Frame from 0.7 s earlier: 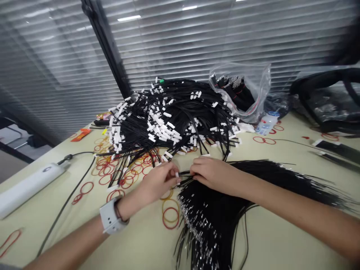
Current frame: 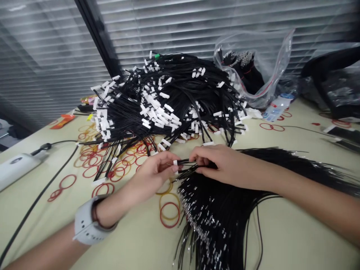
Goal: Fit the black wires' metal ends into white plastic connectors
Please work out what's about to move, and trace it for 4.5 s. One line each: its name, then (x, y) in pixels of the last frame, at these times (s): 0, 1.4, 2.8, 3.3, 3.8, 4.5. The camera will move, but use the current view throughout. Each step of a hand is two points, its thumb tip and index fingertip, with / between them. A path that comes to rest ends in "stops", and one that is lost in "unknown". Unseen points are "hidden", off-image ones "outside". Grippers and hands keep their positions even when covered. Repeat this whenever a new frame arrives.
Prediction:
white plastic connector: (175, 164) (176, 166) (180, 171) (185, 174) (181, 174) (181, 173)
left hand: (181, 166)/(182, 163) (183, 168)/(182, 164) (187, 173)/(185, 168) (192, 177)/(191, 173) (188, 174)/(185, 164) (188, 174)/(187, 164)
right hand: (199, 168)/(193, 166) (191, 162)/(191, 165) (196, 171)/(195, 161) (197, 172)/(197, 175) (197, 174)/(193, 173) (194, 172)/(192, 170)

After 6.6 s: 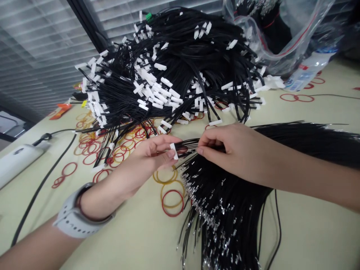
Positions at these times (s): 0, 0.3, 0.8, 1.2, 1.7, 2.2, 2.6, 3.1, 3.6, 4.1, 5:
white plastic connector: (174, 151) (175, 151) (176, 152) (176, 152) (178, 154) (173, 148) (178, 152) (179, 154) (182, 159) (176, 153) (175, 153)
black wire with metal end: (193, 151) (194, 152) (193, 152) (193, 152) (189, 154) (193, 134) (188, 152) (186, 154) (186, 163) (184, 155) (186, 156)
left hand: (180, 151)/(182, 142) (179, 150)/(184, 141) (181, 152)/(184, 143) (183, 153)/(186, 143) (184, 157)/(187, 144) (175, 148)/(179, 136) (183, 152)/(188, 140) (187, 158)/(188, 144) (192, 163)/(198, 153) (183, 150)/(188, 144) (180, 153)/(183, 145)
right hand: (200, 150)/(203, 157) (201, 149)/(204, 157) (200, 150)/(203, 159) (200, 150)/(207, 161) (195, 152)/(200, 162) (200, 130)/(197, 137) (197, 151)/(195, 159) (194, 154)/(194, 161) (194, 161)/(192, 170) (193, 150)/(189, 154) (197, 160)/(182, 152)

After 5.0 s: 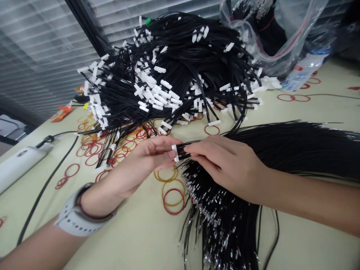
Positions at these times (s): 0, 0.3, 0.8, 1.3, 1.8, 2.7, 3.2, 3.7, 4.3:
white plastic connector: (175, 153) (179, 155) (181, 160) (171, 150) (170, 149) (177, 155) (177, 157) (180, 160) (183, 163)
left hand: (181, 153)/(183, 145) (185, 154)/(186, 145) (177, 166)/(190, 156) (176, 146)/(180, 146) (176, 148)/(181, 146) (181, 154)/(187, 154) (184, 157)/(190, 153) (185, 160)/(188, 162) (187, 164)/(196, 163)
right hand: (197, 159)/(182, 151) (196, 160)/(187, 162) (191, 150)/(196, 149) (210, 177)/(217, 183) (195, 153)/(200, 162) (197, 151)/(199, 159) (198, 151)/(200, 159) (195, 154)/(198, 162) (193, 157)/(197, 166)

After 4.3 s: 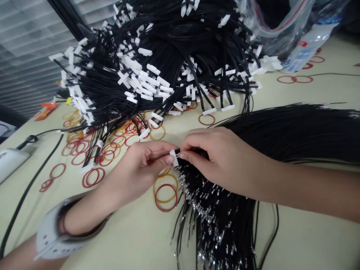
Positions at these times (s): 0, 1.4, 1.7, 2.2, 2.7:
white plastic connector: (174, 157) (171, 148) stops
black wire with metal end: (178, 155) (180, 145) hidden hidden hidden
left hand: (178, 159)/(187, 157) (174, 148)/(180, 149) (175, 147)/(177, 145) stops
right hand: (184, 151)/(189, 160) (188, 140)/(183, 139) (200, 171)/(200, 174) (204, 164)/(201, 172) (192, 148)/(202, 157)

